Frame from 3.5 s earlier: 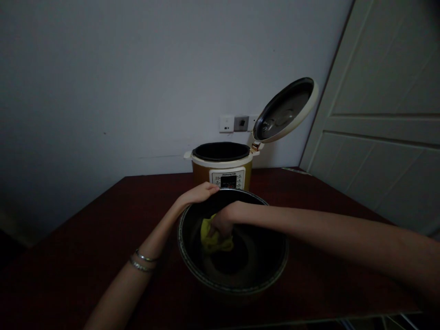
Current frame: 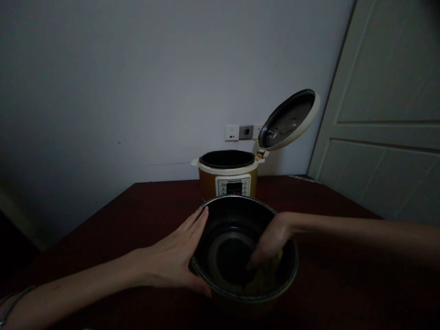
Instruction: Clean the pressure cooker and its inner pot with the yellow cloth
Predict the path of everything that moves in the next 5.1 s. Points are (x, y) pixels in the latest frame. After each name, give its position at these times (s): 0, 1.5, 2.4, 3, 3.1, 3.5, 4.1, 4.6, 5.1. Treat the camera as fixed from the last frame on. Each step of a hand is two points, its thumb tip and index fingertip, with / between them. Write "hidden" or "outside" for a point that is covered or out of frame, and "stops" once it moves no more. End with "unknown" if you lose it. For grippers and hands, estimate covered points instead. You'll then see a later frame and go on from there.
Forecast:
yellow cloth: (263, 275) (269, 243) (206, 243) (210, 252) (201, 237) (199, 238) (186, 227) (200, 212) (196, 210)
right hand: (250, 274)/(258, 273) (255, 244)/(267, 242) (201, 240)/(197, 259) (204, 240)/(203, 248) (197, 226)/(196, 232) (199, 234)/(197, 234) (196, 251)/(184, 237) (215, 238)/(196, 211) (203, 223)/(197, 217)

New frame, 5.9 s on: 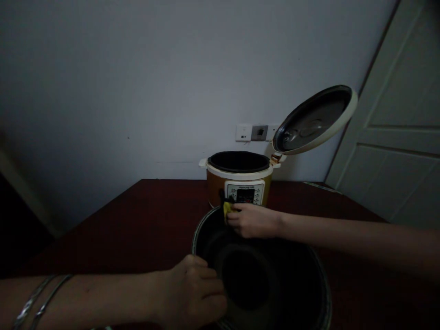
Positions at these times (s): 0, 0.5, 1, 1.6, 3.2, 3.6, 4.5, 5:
black inner pot: (260, 273) (259, 276) (259, 282) (256, 284) (257, 285) (257, 285) (259, 279) (264, 299)
yellow cloth: (228, 209) (243, 303) (255, 267) (265, 240) (257, 308) (289, 221) (301, 214) (259, 196)
left hand: outside/(213, 313) outside/(214, 317) outside/(212, 319) outside/(213, 320) (235, 319)/(232, 312) (223, 210)/(214, 214) (210, 222)/(206, 224) (198, 266)/(183, 278)
right hand: (240, 235)/(243, 234) (244, 312)/(252, 324) unknown

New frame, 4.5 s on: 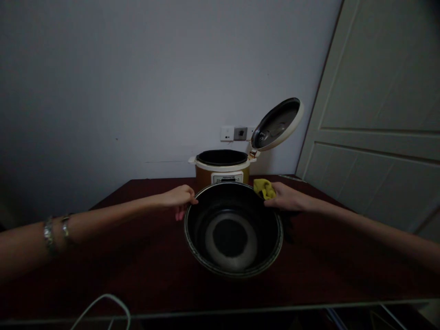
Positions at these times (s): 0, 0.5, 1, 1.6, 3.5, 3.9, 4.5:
black inner pot: (234, 232) (236, 240) stops
yellow cloth: (265, 191) (237, 182) (233, 188) (233, 189) hidden hidden (254, 254)
left hand: (199, 204)/(196, 206) (190, 233)/(179, 240) (191, 238)/(179, 246) (197, 229)/(182, 238) (218, 199)/(218, 199) stops
right hand: (264, 205)/(260, 197) (246, 191)/(243, 189) (242, 195)/(238, 196) (244, 195)/(235, 192) (240, 218)/(239, 221) unknown

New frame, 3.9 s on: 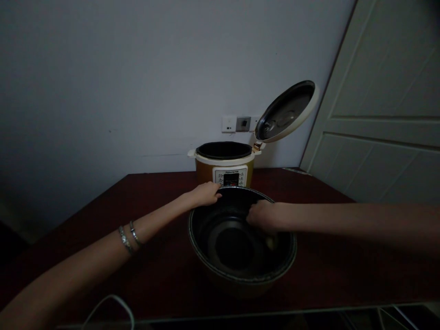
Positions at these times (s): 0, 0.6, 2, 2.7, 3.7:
yellow cloth: hidden (262, 258) hidden (257, 174) (246, 179)
left hand: (221, 196)/(219, 193) (221, 196)/(219, 193) (201, 214)/(210, 202) (202, 239)/(204, 216) (202, 232)/(199, 216)

